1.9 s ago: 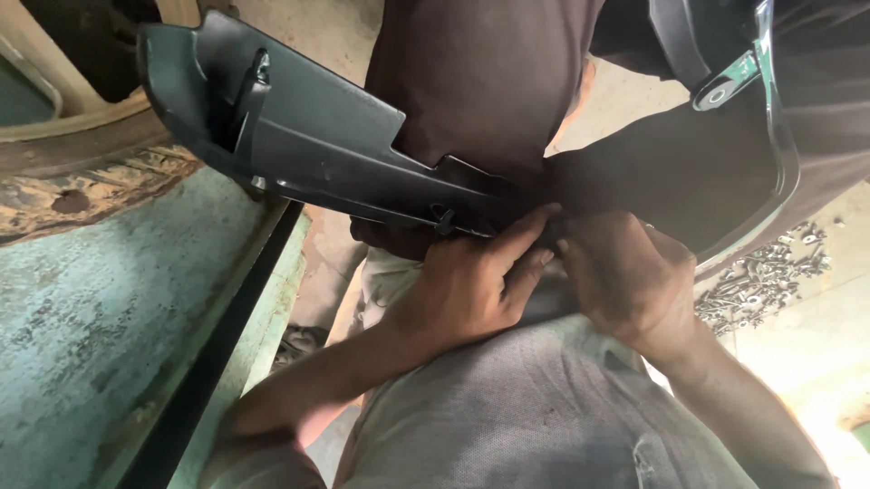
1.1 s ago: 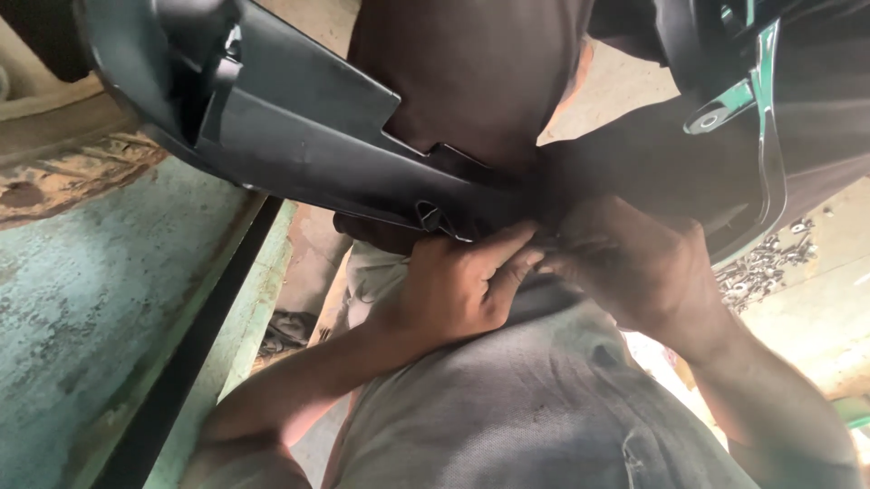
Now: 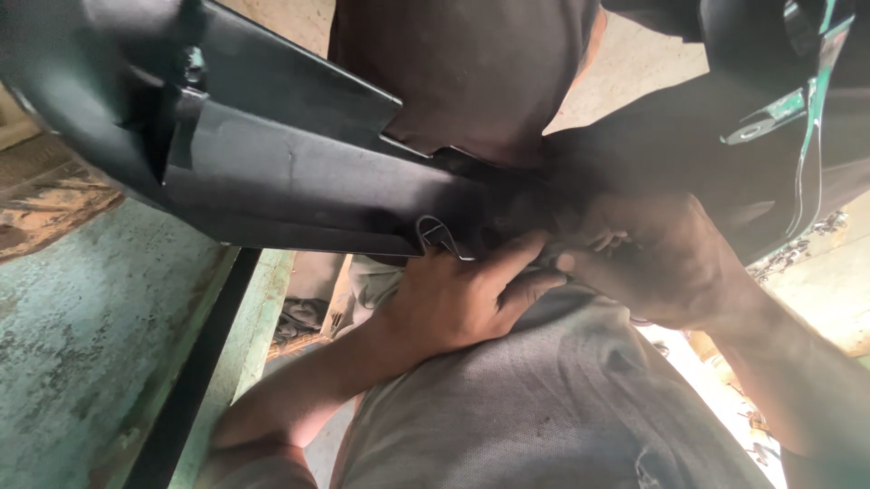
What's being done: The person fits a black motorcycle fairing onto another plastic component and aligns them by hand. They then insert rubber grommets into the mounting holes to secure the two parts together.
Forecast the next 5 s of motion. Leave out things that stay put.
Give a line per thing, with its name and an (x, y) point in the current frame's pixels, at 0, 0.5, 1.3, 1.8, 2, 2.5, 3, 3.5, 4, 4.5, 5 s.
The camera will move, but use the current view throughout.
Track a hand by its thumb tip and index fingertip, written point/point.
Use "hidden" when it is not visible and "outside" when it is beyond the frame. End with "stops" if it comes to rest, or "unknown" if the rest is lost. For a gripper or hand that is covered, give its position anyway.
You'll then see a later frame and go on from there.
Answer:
black plastic motorcycle fairing: (483, 204) (473, 168) (469, 174) (470, 172) (467, 166) (463, 157) (468, 162) (464, 155) (469, 164) (463, 168) (467, 161)
left hand: (556, 287)/(542, 240) (542, 241)/(515, 237) (540, 254)/(507, 240) (529, 249)/(504, 243) (530, 239)/(506, 236) (518, 218)/(501, 226) (522, 241)/(513, 205) (526, 228)/(513, 209) (525, 240)/(519, 204) (531, 233)/(507, 221) (524, 226)/(509, 213)
right hand: (569, 257)/(582, 249) (558, 229)/(567, 218) (547, 230)/(537, 221) (544, 222)/(541, 203) (547, 213)/(547, 201) (541, 221)/(535, 205) (537, 215)/(535, 191) (549, 222)/(533, 206) (540, 217)/(542, 203) (545, 225)/(536, 207) (540, 223)/(540, 200)

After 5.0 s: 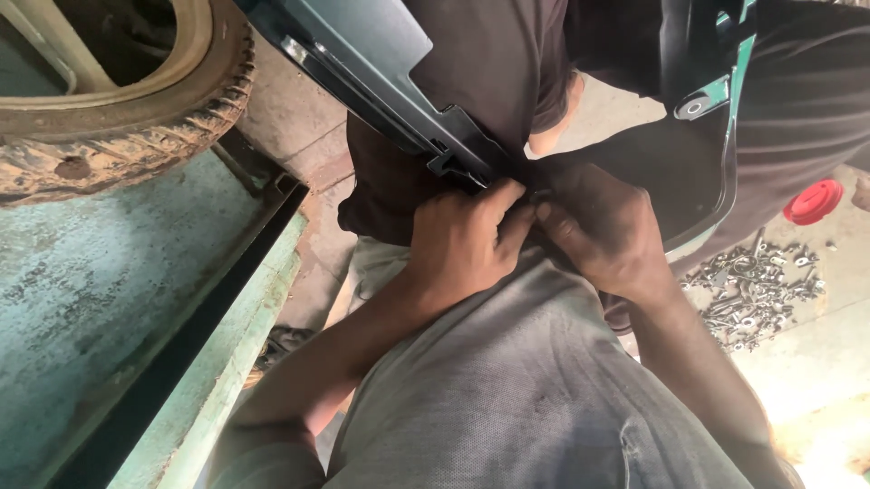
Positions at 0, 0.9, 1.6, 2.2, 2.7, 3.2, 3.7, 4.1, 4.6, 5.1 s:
black plastic motorcycle fairing: (485, 153) (495, 152) (489, 147) (498, 148) (502, 154) (506, 151) (508, 147) (511, 151) (540, 159) (542, 163)
black rubber grommet: (538, 197) hidden (541, 195) (548, 199) (550, 202) (552, 205) (559, 198) (558, 197) hidden hidden
left hand: (532, 211)/(519, 202) (521, 218)/(526, 196) (530, 202)/(524, 201) (531, 206)/(531, 190) (535, 211)/(539, 192) (542, 208)/(537, 192) (547, 204)/(552, 173) (541, 212)/(547, 189) (553, 214)/(560, 184) (764, 320)/(786, 258)
right hand: (545, 209)/(546, 190) (550, 206)/(562, 192) (533, 214)/(550, 190) (546, 218)/(548, 195) (545, 221)/(564, 192) (549, 217)/(557, 191) (561, 219)/(577, 218) (555, 209)/(568, 201) (636, 198)/(654, 159) (718, 159)/(652, 163)

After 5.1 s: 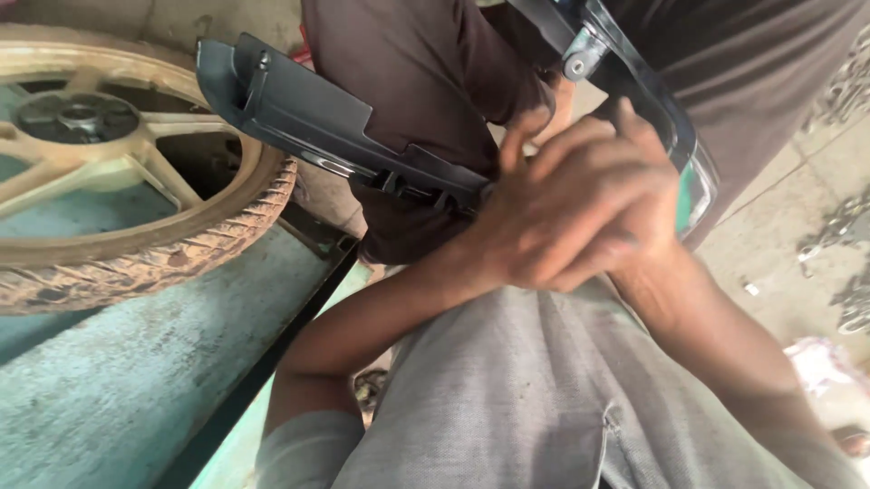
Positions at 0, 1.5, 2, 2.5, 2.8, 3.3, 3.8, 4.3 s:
black plastic motorcycle fairing: (459, 179) (518, 197) (518, 201) (514, 200) (517, 202) (513, 201) (515, 199) (518, 192)
black rubber grommet: hidden (439, 203) (442, 198) (453, 207) (456, 210) (442, 201) (446, 195) (452, 191)
left hand: (639, 244)/(652, 180) (446, 200)/(435, 186) (457, 202)/(438, 196) (457, 218)/(451, 187) (461, 210)/(454, 182) (441, 206)/(432, 197) (455, 201)/(437, 189) (463, 206)/(441, 189)
right hand: (608, 113)/(556, 140) (605, 87)/(633, 73) (614, 95)/(633, 79) (609, 83)/(627, 79) (603, 81)/(624, 81) (593, 92)/(618, 78) (595, 101)/(621, 91) (594, 99)/(617, 96)

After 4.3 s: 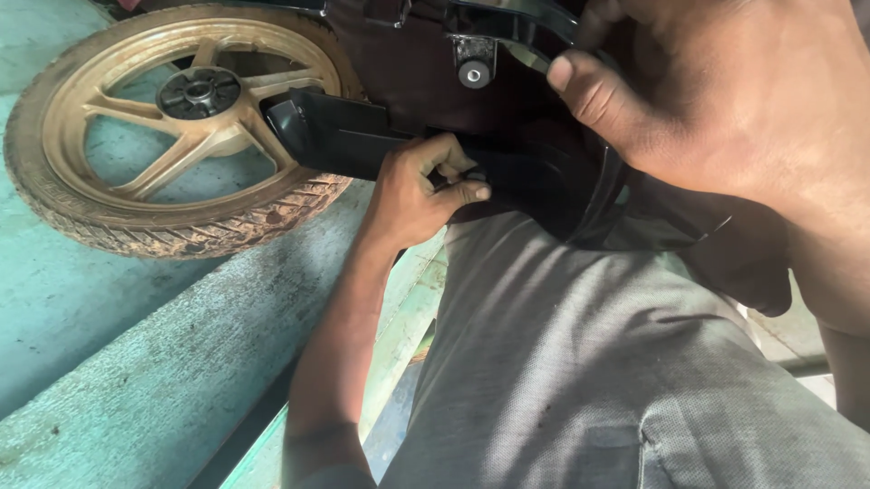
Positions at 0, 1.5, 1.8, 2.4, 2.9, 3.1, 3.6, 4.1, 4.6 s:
black plastic motorcycle fairing: (521, 179) (518, 195) (529, 195) (538, 190) (544, 194) (544, 195) (527, 192) (529, 191) (561, 195)
black rubber grommet: (473, 175) (474, 198) (481, 203) (489, 199) (496, 204) (491, 204) (487, 200) (489, 202) (491, 206)
left hand: (486, 190)/(461, 174) (473, 226)/(464, 212) (475, 233)/(463, 216) (495, 230)/(484, 197) (500, 242)/(482, 214) (492, 242)/(480, 209) (482, 219)/(486, 197) (477, 224)/(506, 194) (480, 228)/(494, 204)
right hand: (562, 77)/(604, 63) (570, 83)/(601, 54) (579, 90)/(607, 53) (617, 71)/(646, 39) (634, 68)/(663, 33) (641, 79)/(670, 42) (643, 74)/(683, 38) (677, 62)/(711, 24) (729, 66)/(703, 53)

